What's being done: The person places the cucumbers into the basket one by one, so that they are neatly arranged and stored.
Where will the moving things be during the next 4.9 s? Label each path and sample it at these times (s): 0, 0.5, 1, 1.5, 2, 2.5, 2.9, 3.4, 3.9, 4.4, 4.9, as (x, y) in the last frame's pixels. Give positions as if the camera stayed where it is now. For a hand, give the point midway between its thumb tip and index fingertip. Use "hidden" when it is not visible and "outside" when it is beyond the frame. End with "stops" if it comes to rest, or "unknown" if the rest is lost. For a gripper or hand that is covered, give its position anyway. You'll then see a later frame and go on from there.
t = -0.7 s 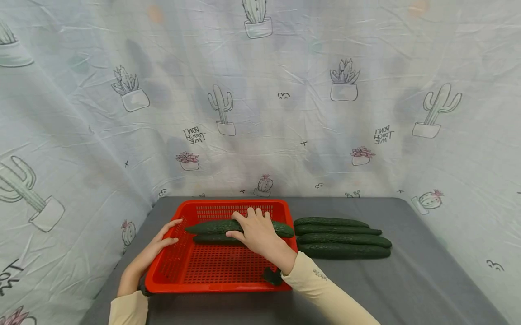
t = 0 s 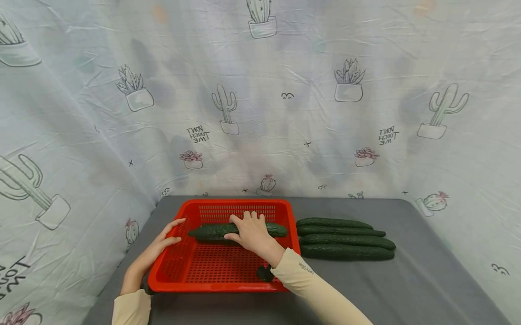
bumpy dark green cucumber: (239, 231) (238, 232) (236, 239) (234, 241) (233, 246) (233, 248) (231, 257) stops
right hand: (223, 230) (223, 234) (222, 243) (222, 243) (224, 246) (227, 247) (230, 243) (232, 233) (247, 231) (266, 234) (285, 232)

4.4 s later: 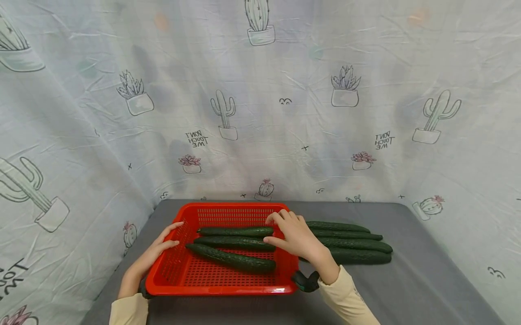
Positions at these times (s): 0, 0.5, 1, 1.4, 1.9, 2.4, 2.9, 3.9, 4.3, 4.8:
thick dark green cucumber: (345, 256) (345, 256) (345, 256) (345, 256) (345, 256) (344, 256) (345, 259) (348, 252) (349, 247) (352, 243)
right hand: (264, 236) (283, 234) (300, 240) (312, 249) (322, 257) (328, 259) (329, 262) (324, 254) (325, 249) (329, 242)

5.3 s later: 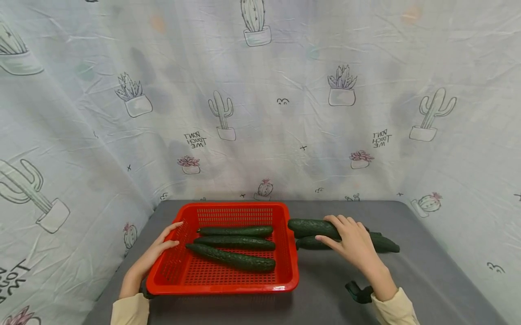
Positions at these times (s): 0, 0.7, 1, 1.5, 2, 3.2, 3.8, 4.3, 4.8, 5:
thick dark green cucumber: (344, 233) (322, 224) (310, 223) (284, 223) (255, 230) (236, 240) (233, 244) (230, 250) (231, 258) (230, 259)
right hand: (320, 232) (296, 225) (282, 224) (257, 226) (229, 233) (210, 245) (211, 246) (207, 256) (209, 263) (208, 263)

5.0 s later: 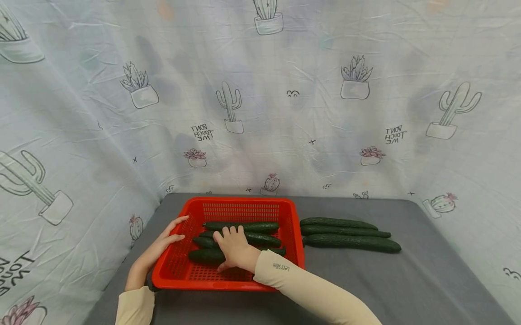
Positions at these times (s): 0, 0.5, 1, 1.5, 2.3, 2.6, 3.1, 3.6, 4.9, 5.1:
thick dark green cucumber: (236, 256) (237, 268) stops
right hand: (213, 259) (214, 259) (219, 251) (225, 243) (246, 231) (258, 227) (286, 224) (314, 233) (342, 243) (343, 243)

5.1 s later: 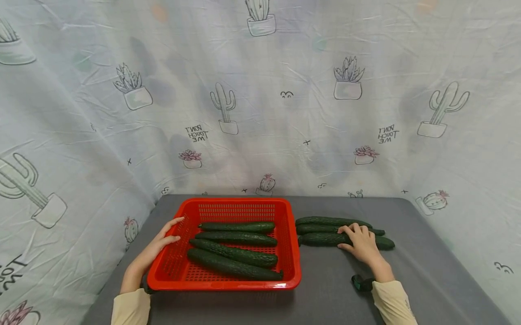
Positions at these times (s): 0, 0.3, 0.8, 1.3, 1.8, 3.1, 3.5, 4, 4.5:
long dark green cucumber: (347, 239) (347, 242) (349, 239) (352, 236) (354, 233) (336, 210) (319, 206) (298, 201) (276, 205)
right hand: (338, 242) (339, 244) (337, 239) (336, 235) (338, 232) (320, 208) (303, 205) (283, 200) (260, 204)

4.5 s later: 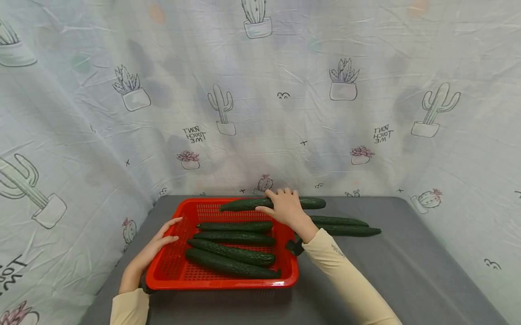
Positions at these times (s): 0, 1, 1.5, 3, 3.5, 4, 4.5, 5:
long dark green cucumber: (273, 203) (244, 209) (239, 211) (235, 222) stops
right hand: (258, 204) (230, 208) (224, 211) (224, 224) (224, 222) (225, 215) (231, 206) (244, 205)

